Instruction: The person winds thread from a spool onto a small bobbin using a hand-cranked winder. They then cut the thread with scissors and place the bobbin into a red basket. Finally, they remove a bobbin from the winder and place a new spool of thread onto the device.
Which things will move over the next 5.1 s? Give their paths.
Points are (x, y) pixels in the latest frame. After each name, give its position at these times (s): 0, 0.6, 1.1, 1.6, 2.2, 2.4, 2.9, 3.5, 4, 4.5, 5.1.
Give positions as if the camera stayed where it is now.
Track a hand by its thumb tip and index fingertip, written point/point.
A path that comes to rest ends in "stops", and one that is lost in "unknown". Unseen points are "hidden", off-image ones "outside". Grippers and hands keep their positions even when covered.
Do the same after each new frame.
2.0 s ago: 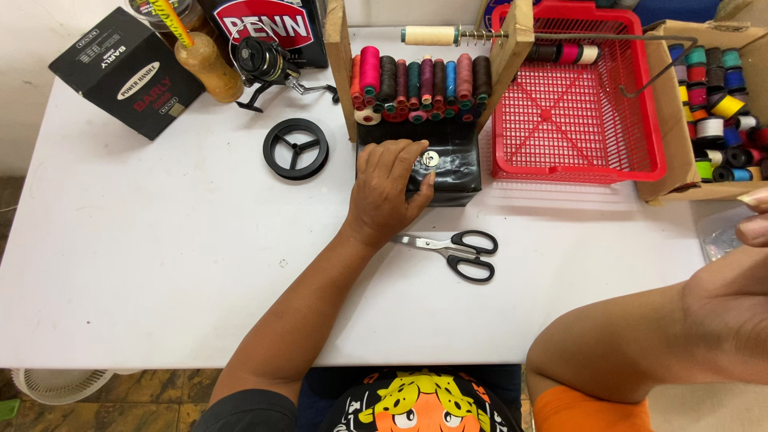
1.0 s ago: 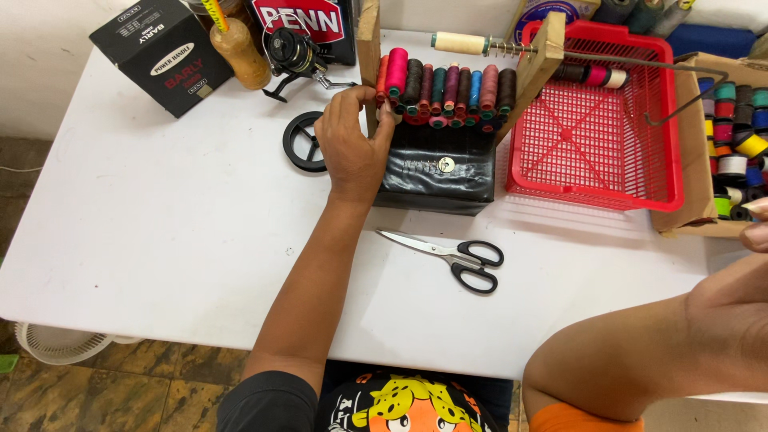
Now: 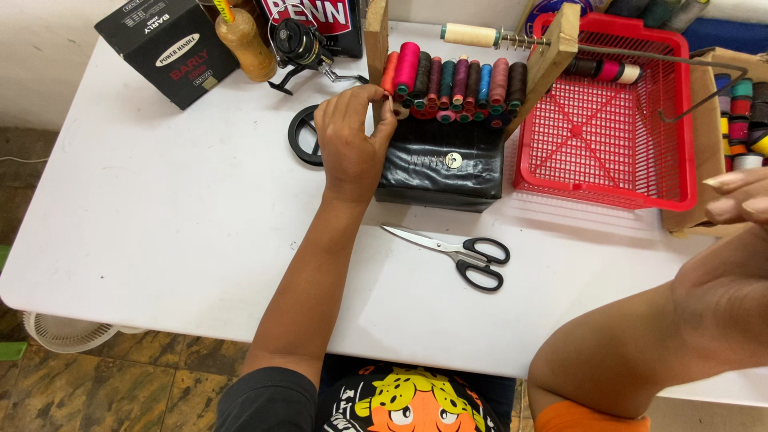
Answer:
orange thread spool: (389, 72) (391, 68) (393, 68) (391, 69) (391, 69) (391, 70) (385, 73) (424, 105) (439, 113) (445, 108) (584, 54)
left hand: (385, 107)/(381, 98) (388, 101)/(385, 97) (387, 100)/(386, 95) (386, 100)/(384, 98) (386, 101)/(385, 98) (386, 102)/(384, 98) (380, 108)/(376, 103) (392, 119)/(391, 118) (402, 125)/(416, 112) (451, 157)/(447, 162) (394, 118)/(383, 119)
right hand: outside/(745, 207) (446, 161)/(450, 138) (397, 164)/(401, 125) (394, 177)/(406, 156) (391, 168)/(401, 121) (392, 167)/(401, 114) (393, 160)/(402, 106) (465, 110)/(465, 72) (465, 103)/(456, 115) (475, 96)/(470, 119) (619, 59)/(599, 48)

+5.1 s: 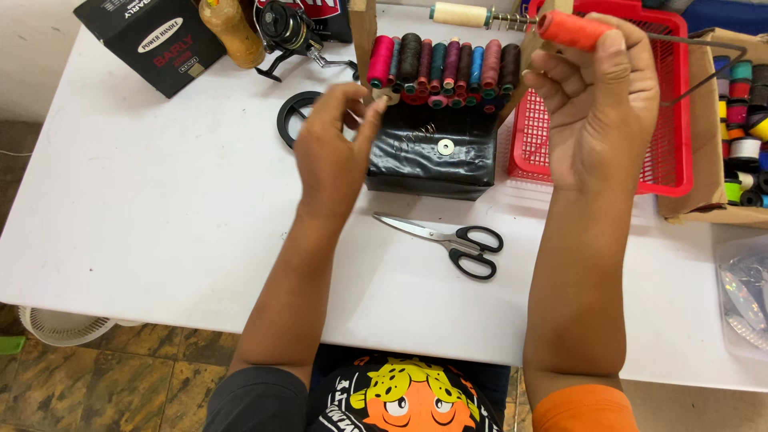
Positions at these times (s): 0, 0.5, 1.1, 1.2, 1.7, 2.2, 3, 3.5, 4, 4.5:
orange thread spool: (576, 32) (598, 36) (629, 49) (634, 60) (645, 60) (645, 64) (646, 64) (646, 65) stops
cream thread spool: (460, 14) (460, 14) (460, 14) (460, 14) (448, 13) outside (410, 78) (450, 75) (402, 34) (434, 45)
left hand: (381, 103)/(370, 104) (382, 78)/(373, 65) (447, 51)/(435, 18) (463, 48)/outside (445, 26)/(440, 8) outside (397, 80)/(391, 66) (454, 62)/(454, 46) (405, 30)/(395, 22) (436, 39)/(414, 23)
right hand: (612, 37)/(592, 26) (643, 33)/(620, 25) (660, 42)/(663, 12) (660, 49)/(669, 10) (672, 44)/(677, 8) (673, 48)/(678, 9) (673, 46)/(674, 11) (676, 45)/(674, 12) (672, 41)/(669, 14) (674, 40)/(668, 16)

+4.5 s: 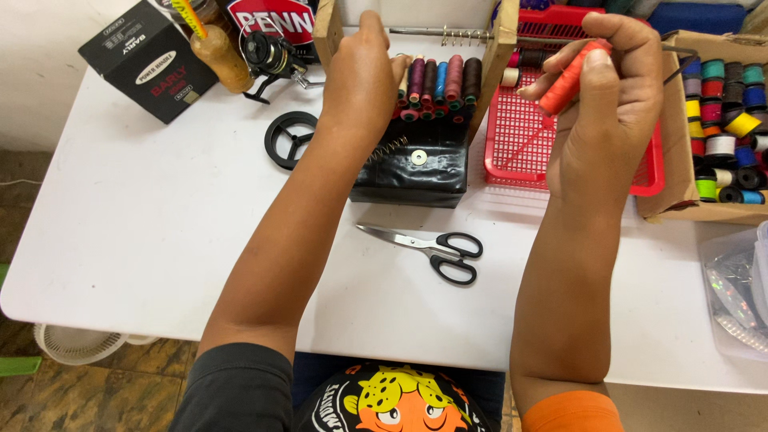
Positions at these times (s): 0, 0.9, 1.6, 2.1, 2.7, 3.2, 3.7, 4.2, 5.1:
orange thread spool: (572, 78) (541, 78) (489, 108) (457, 115) (438, 102) (424, 112) (421, 104) (434, 103) (424, 94)
left hand: (403, 59)/(380, 46) (405, 93)/(399, 69) (468, 96)/(477, 79) (441, 119)/(456, 101) (415, 121)/(428, 123) (394, 114)/(400, 121) (390, 105)/(395, 103) (406, 120)/(408, 121) (416, 183)/(413, 172)
right hand: (596, 50)/(588, 29) (561, 53)/(554, 36) (499, 83)/(488, 62) (474, 90)/(475, 93) (431, 121)/(425, 97) (399, 141)/(406, 97) (416, 109)/(412, 89) (432, 121)/(444, 98) (420, 110)/(431, 73)

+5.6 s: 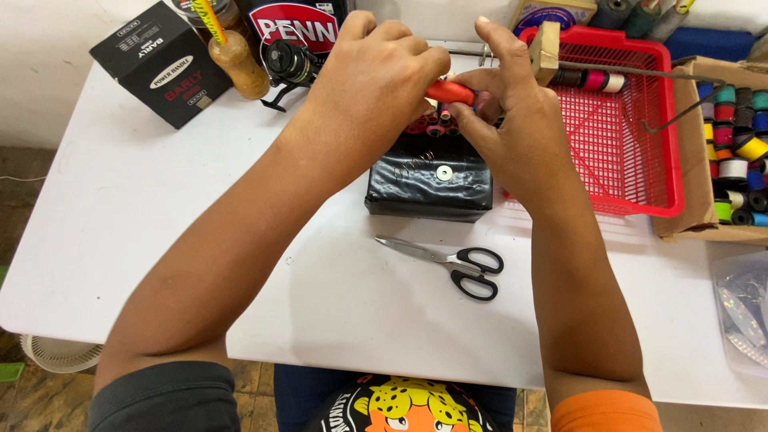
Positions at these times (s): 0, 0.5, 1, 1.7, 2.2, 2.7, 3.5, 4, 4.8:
orange thread spool: (446, 91) (404, 49) (404, 44) (458, 53) stops
small metal washer: (444, 173) (444, 173) (444, 173) (444, 173) (444, 173) (448, 171) (440, 151) (414, 46) (424, 48)
left hand: (430, 89)/(426, 80) (334, 45)/(366, 60) (337, 40)/(367, 50) (408, 49)/(429, 47) (402, 61)/(430, 53) (445, 178)/(440, 151) (435, 154)/(432, 157) (401, 54)/(406, 55) (423, 66)/(428, 51)
right hand: (454, 108)/(480, 26) (543, 88)/(582, 29) (582, 90)/(591, 59) (698, 80)/(715, 62) (694, 84)/(711, 64) (696, 82)/(713, 64) (697, 82)/(712, 65) (714, 89)/(718, 78) (719, 84)/(708, 86)

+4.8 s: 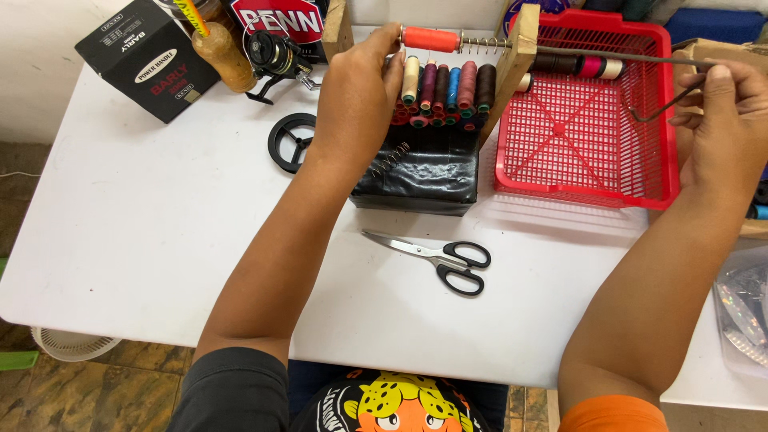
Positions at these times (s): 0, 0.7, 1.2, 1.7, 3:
metal coil spring: (390, 160) (390, 160) (396, 152) (384, 122) (389, 37)
left hand: (399, 55)/(405, 39) (392, 65)/(399, 19) (401, 166)/(386, 154) (382, 132)/(378, 118) (369, 41)/(371, 37)
right hand: (720, 69)/(709, 71) (715, 70)/(705, 65) (714, 67)/(703, 66) (707, 69)/(699, 71) (704, 70)/(700, 65)

